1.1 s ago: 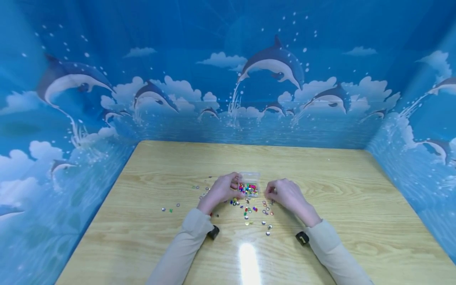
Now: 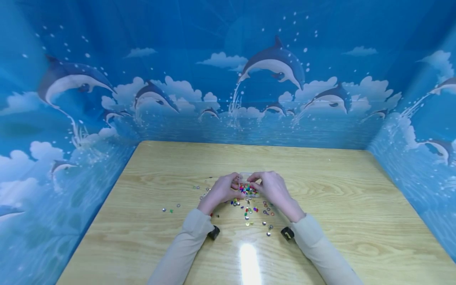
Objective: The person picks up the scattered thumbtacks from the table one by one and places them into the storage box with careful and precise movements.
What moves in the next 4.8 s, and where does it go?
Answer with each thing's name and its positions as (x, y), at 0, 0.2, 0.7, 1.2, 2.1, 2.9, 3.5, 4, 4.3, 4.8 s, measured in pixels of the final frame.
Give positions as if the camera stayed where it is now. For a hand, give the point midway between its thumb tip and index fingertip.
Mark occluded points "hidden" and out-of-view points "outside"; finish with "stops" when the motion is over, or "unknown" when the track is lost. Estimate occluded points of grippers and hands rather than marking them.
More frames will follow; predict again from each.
dark metallic thumbtack: (272, 201) (272, 201) (272, 201) (271, 199) (251, 182) hidden hidden hidden hidden hidden
right hand: (249, 184) (254, 185) (270, 198) (272, 198) (251, 183) (267, 196) (271, 203) (271, 201) (270, 199) (254, 187)

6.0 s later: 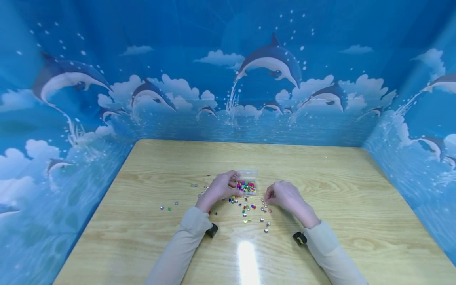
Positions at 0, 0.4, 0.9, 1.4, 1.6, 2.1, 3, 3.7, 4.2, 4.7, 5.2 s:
metallic thumbtack: (264, 200) (262, 190) (253, 182) hidden hidden hidden hidden hidden hidden hidden hidden
copper-colored thumbtack: (263, 203) (263, 203) (263, 203) (263, 203) (263, 203) (263, 203) (263, 203) (263, 203) (263, 203) (259, 188) (253, 181)
right hand: (266, 202) (262, 192) (254, 183) (256, 183) (260, 189) (261, 199) (253, 182) (261, 189) (262, 203) (257, 190) (255, 183)

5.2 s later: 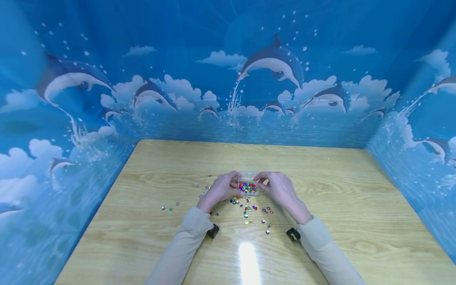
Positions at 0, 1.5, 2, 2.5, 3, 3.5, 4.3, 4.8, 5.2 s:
reddish thumbtack: (271, 212) (271, 212) (271, 212) (269, 211) (266, 203) (254, 186) hidden hidden hidden
silver thumbtack: (264, 210) (264, 210) (264, 210) (264, 210) (264, 210) (264, 210) (264, 210) (262, 199) (252, 186)
metallic thumbtack: (269, 208) (253, 185) hidden hidden hidden hidden hidden hidden hidden
right hand: (256, 184) (254, 188) (253, 188) (268, 210) (267, 204) (255, 187) (261, 205) (261, 201) (252, 188)

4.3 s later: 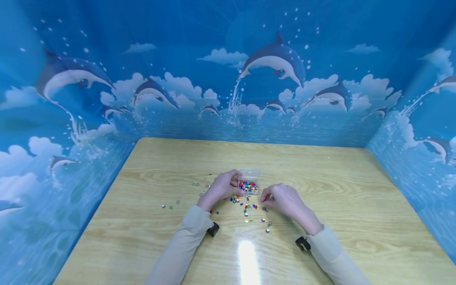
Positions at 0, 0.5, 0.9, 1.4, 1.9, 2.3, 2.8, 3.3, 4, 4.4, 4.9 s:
metallic thumbtack: (271, 223) (271, 223) (271, 223) (271, 223) (271, 223) (271, 223) (271, 223) (271, 223) (270, 224) (265, 204) (255, 185)
silver thumbtack: (264, 209) (262, 198) (253, 185) hidden hidden hidden hidden hidden hidden hidden hidden
purple thumbtack: (266, 211) (266, 211) (266, 211) (266, 211) (266, 211) (262, 204) (251, 184) hidden hidden hidden hidden
right hand: (262, 204) (261, 199) (253, 187) (252, 185) (264, 210) (263, 203) (251, 184) (258, 198) (268, 223) (265, 205) (256, 187)

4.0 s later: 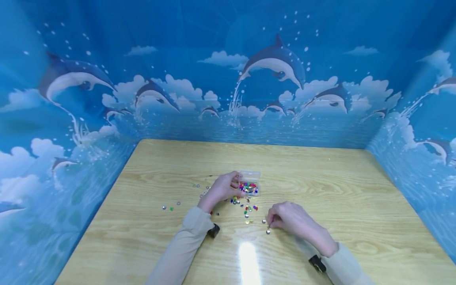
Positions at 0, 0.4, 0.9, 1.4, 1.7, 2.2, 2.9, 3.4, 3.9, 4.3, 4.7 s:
silver thumbtack: (268, 232) (268, 232) (268, 232) (268, 232) (268, 232) (268, 232) (268, 232) (268, 232) (268, 232) (265, 230) (256, 193)
metallic thumbtack: (270, 225) (265, 205) (255, 186) hidden hidden hidden hidden hidden hidden hidden hidden
gold thumbtack: (269, 227) (269, 227) (269, 227) (269, 227) (269, 227) (266, 222) (254, 179) hidden hidden hidden hidden
right hand: (269, 224) (265, 206) (256, 188) (261, 202) (265, 224) (265, 220) (254, 181) (258, 204) (265, 235) (263, 228) (256, 195)

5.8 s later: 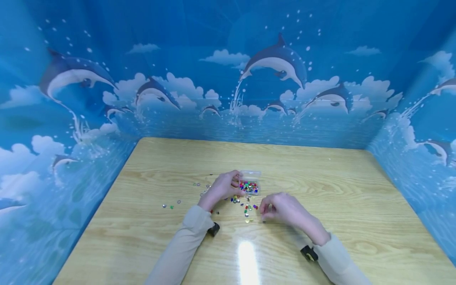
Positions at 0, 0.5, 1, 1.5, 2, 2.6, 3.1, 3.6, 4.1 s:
silver thumbtack: (264, 221) (262, 220) (255, 190) hidden hidden hidden hidden hidden hidden
gold thumbtack: (255, 205) (255, 205) (255, 205) (255, 205) (255, 205) (255, 204) (252, 185) hidden hidden
right hand: (260, 216) (262, 219) (255, 192) (252, 183) (256, 202) (255, 206) (254, 187) (252, 190) (254, 209)

